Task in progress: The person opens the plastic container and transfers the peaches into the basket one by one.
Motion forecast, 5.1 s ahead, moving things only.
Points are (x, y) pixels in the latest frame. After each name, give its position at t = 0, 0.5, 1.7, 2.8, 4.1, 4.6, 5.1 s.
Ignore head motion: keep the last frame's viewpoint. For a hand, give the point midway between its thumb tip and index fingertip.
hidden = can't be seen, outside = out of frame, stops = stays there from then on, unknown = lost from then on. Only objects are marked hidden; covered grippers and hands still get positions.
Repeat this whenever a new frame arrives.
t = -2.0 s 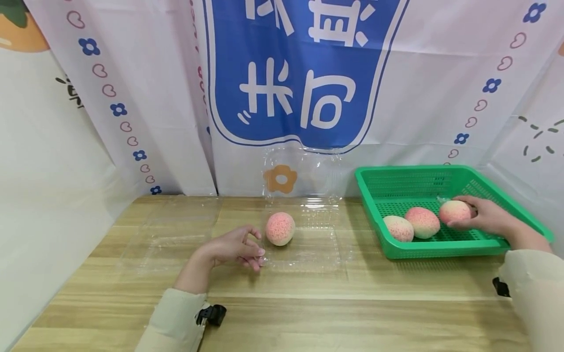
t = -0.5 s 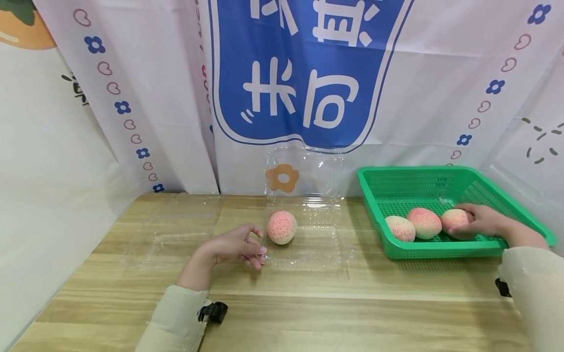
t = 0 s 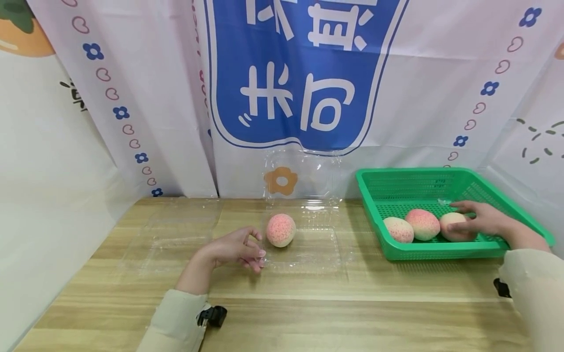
pink and cream peach: (280, 231) (280, 231) (280, 231) (280, 231) (280, 245) (281, 246) (282, 242)
right hand: (440, 215) (436, 205) (372, 181) (276, 217) (270, 242) (270, 246) (270, 241)

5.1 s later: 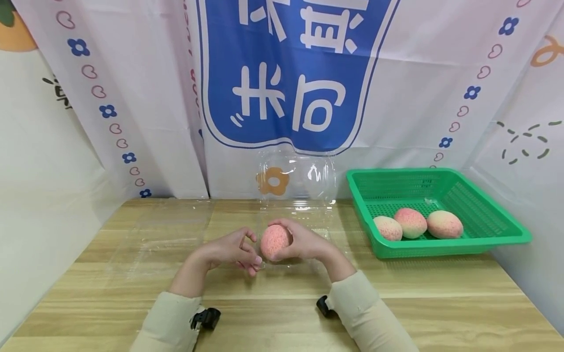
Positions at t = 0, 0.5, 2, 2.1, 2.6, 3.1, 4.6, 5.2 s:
pink and cream peach: (275, 242) (275, 231) (343, 183) (350, 179) (374, 164) (378, 162) (371, 197) (371, 202)
right hand: (263, 241) (263, 231) (330, 183) (337, 179) (360, 163) (364, 160) (357, 195) (359, 202)

